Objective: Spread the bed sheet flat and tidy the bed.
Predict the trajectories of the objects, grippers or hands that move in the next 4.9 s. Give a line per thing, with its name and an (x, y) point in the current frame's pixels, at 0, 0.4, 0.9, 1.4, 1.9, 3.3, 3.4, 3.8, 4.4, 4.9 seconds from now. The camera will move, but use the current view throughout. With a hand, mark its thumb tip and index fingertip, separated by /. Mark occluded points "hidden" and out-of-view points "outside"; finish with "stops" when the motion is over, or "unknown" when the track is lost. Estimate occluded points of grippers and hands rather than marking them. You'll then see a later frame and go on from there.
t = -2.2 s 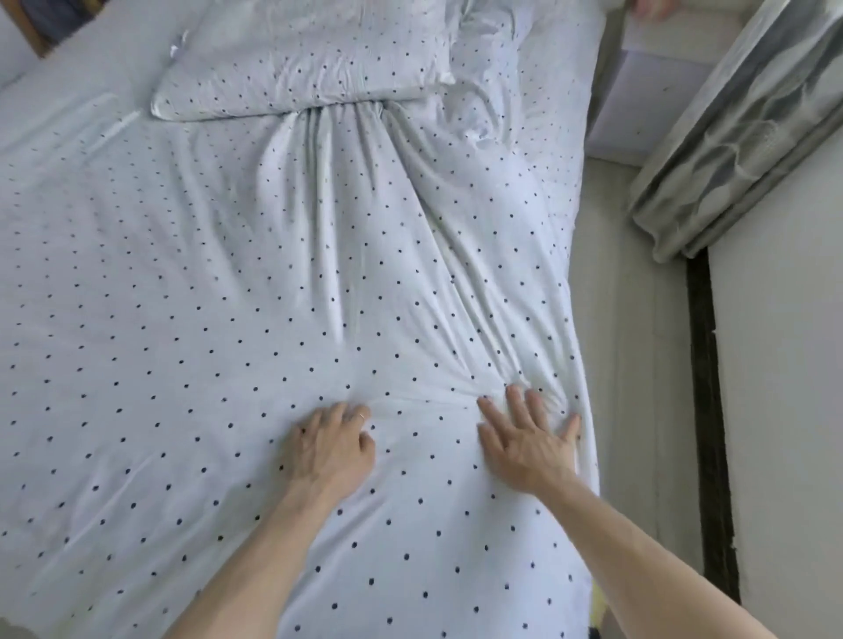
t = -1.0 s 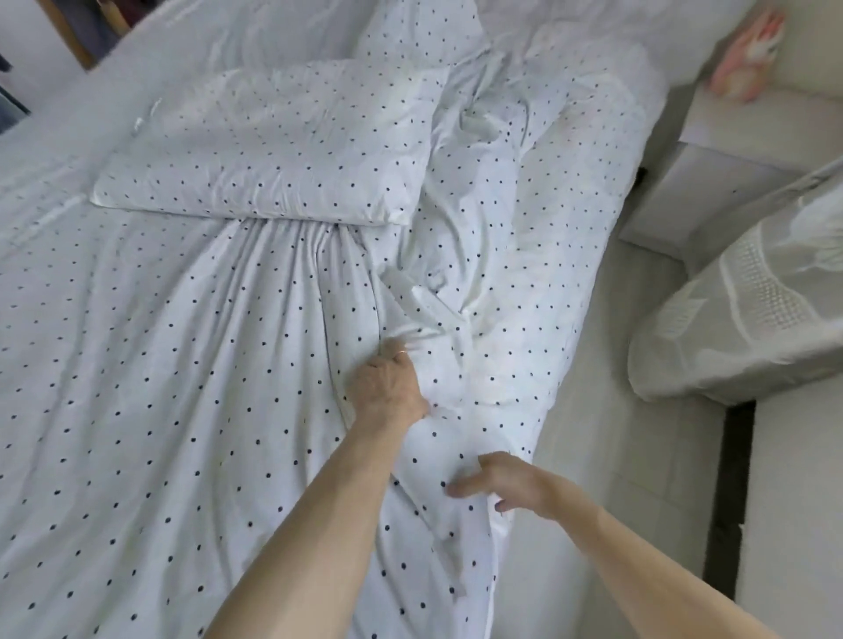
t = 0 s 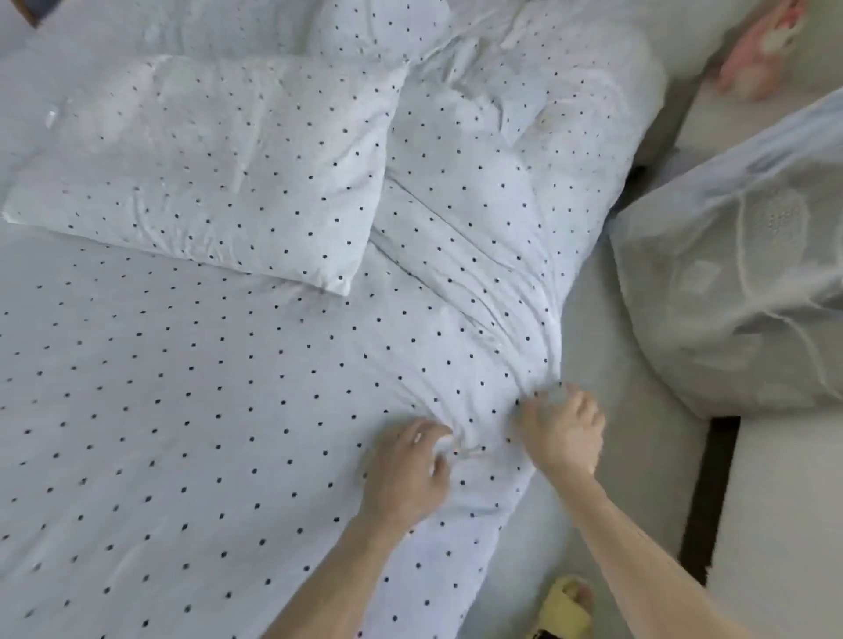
white polka-dot duvet with lilac underside: (290, 382) (317, 369) (388, 274) (432, 124) (419, 136) (514, 8) (514, 8) outside outside outside
left hand: (442, 455)/(447, 427) (429, 440)/(405, 405) (536, 193)/(516, 178) (453, 188)/(441, 181) (432, 172)/(431, 181) (614, 33)/(598, 25) (604, 11)/(589, 1) outside outside outside
right hand: (530, 407)/(573, 398) (505, 443)/(504, 419) (581, 245)/(582, 237) (512, 163)/(509, 178) (475, 104)/(483, 113) (681, 28)/(678, 28) (674, 9)/(671, 10) (634, 2)/(638, 23) outside outside

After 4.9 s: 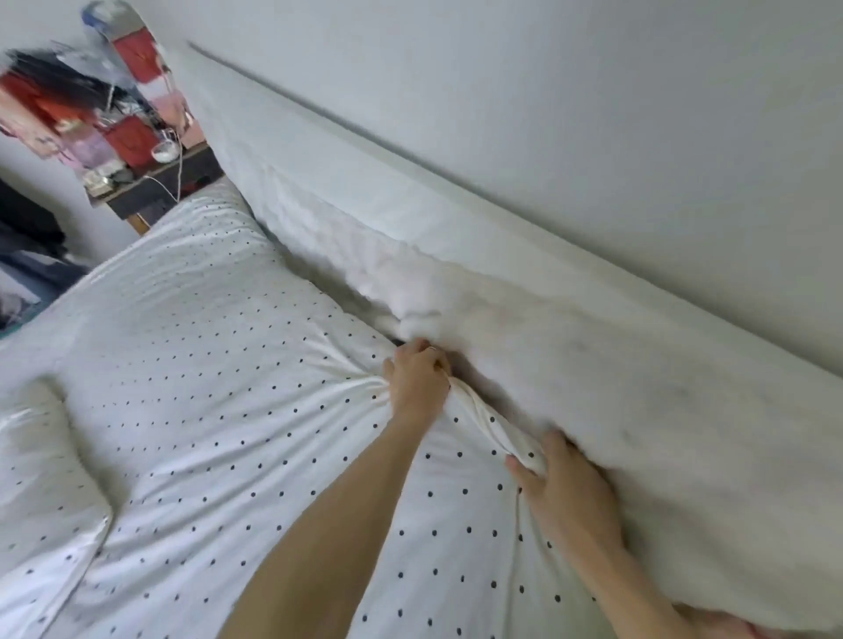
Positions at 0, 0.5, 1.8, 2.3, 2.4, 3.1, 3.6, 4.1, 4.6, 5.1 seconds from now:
white polka-dot duvet with lilac underside: (263, 422) (279, 423) (326, 460) (345, 513) (354, 507) (363, 509) (341, 496) (75, 560) outside outside
left hand: (426, 371)/(448, 374) (375, 429)/(353, 414) (460, 502)/(455, 459) (508, 566)/(491, 521) (507, 553)/(493, 514) (497, 551)/(480, 528) (508, 585)/(512, 543) outside outside outside
right hand: (515, 457)/(534, 445) (400, 526)/(407, 479) (528, 572)/(556, 546) (600, 602)/(585, 604) (625, 638)/(605, 636) outside (571, 629)/(580, 638) outside outside outside

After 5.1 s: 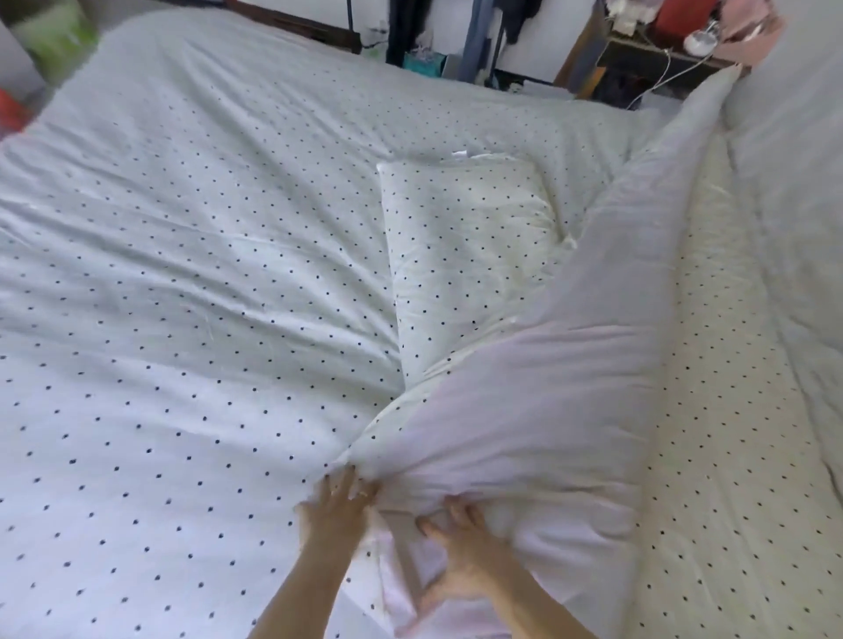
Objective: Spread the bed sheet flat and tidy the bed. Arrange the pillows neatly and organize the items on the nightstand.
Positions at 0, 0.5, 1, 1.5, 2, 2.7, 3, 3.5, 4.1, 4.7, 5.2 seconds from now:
white polka-dot duvet with lilac underside: (303, 343) (399, 254) stops
white polka-dot pillow: (461, 257) (461, 257) (465, 257) (472, 234) outside (788, 413) (794, 427) (753, 360) (717, 373) (713, 370) (708, 330)
left hand: (354, 508)/(375, 473) (441, 266)/(426, 252) (446, 274)/(400, 254) (400, 223)/(376, 197) outside (733, 323)/(715, 285) (748, 351)/(727, 315) (770, 345)/(755, 316) (753, 419)/(704, 382) (718, 391)/(682, 358) (703, 272)/(660, 255)
right hand: (427, 601)/(417, 523) (507, 256)/(512, 250) (514, 255)/(557, 261) (586, 193)/(583, 209) outside outside outside outside (840, 435)/outside outside (779, 318)/(795, 308)

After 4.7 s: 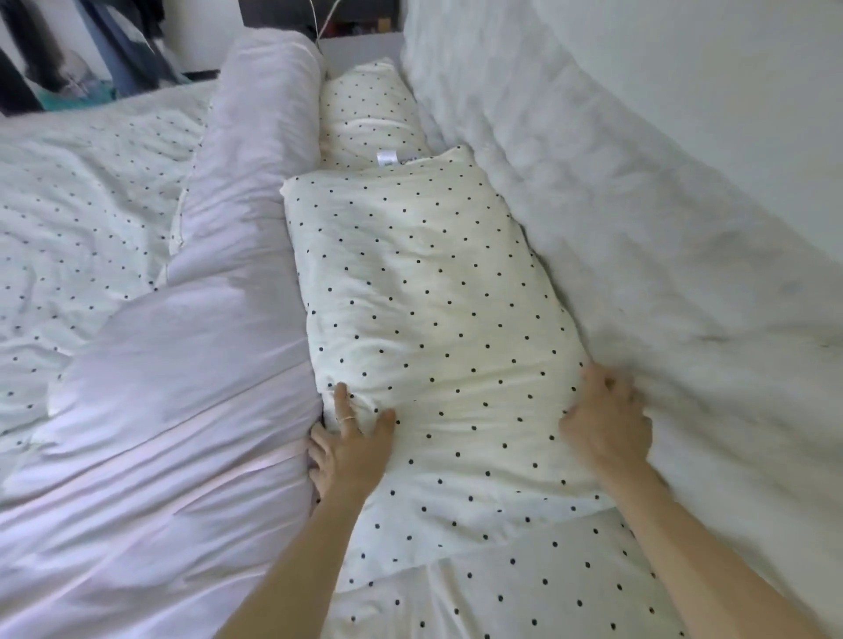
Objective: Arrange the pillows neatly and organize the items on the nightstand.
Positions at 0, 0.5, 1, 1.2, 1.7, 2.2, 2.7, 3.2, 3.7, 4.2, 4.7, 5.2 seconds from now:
white polka-dot duvet with lilac underside: (158, 343) (158, 343) (158, 343) (158, 343) (158, 343) (158, 343) outside hidden hidden hidden (524, 567) (519, 550)
white polka-dot pillow: (435, 356) (420, 306) (399, 282) (407, 287) (468, 318) stops
left hand: (391, 415)/(341, 389) (333, 255)/(294, 249) (349, 208)/(324, 189) (351, 210)/(325, 190) (309, 265)/(297, 262) (136, 593)/(138, 540) outside unknown
right hand: (577, 404)/(588, 379) (453, 268)/(476, 243) (401, 204)/(416, 176) (400, 209)/(418, 180) (332, 335)/(345, 299) (312, 622)/(339, 539) outside unknown

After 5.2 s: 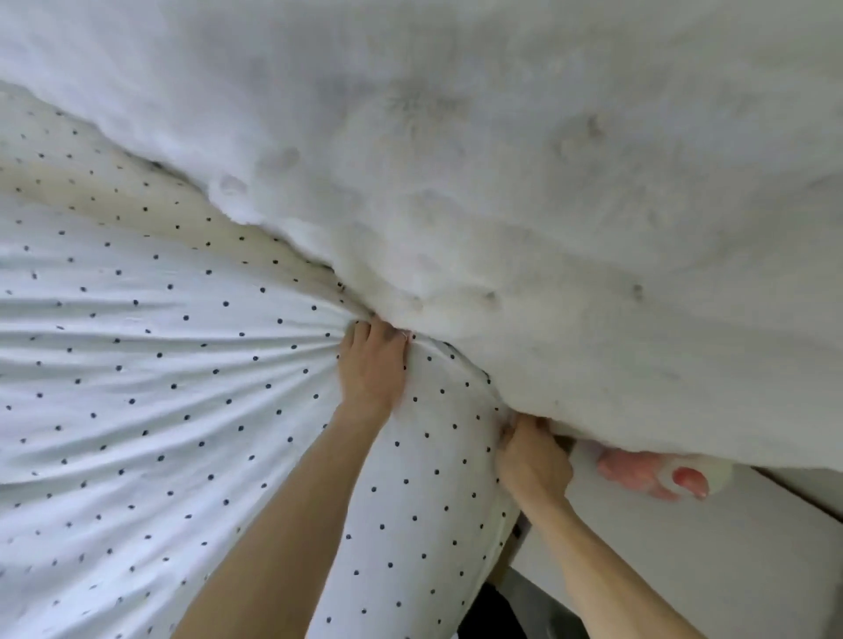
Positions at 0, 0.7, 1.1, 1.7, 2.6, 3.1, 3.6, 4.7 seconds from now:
white polka-dot duvet with lilac underside: (237, 422) outside outside outside outside outside (93, 397) (304, 541)
left hand: (398, 351)/(391, 354) outside outside outside (76, 190)/(39, 172) (221, 193)/(232, 191) (173, 382)/(143, 338) (425, 500)/(389, 442)
right hand: (517, 423)/(514, 421) (26, 312)/(52, 250) outside/(29, 226) outside (179, 261)/(238, 227) (307, 262)/(338, 252) (383, 381)/(396, 331) (469, 514)/(483, 460)

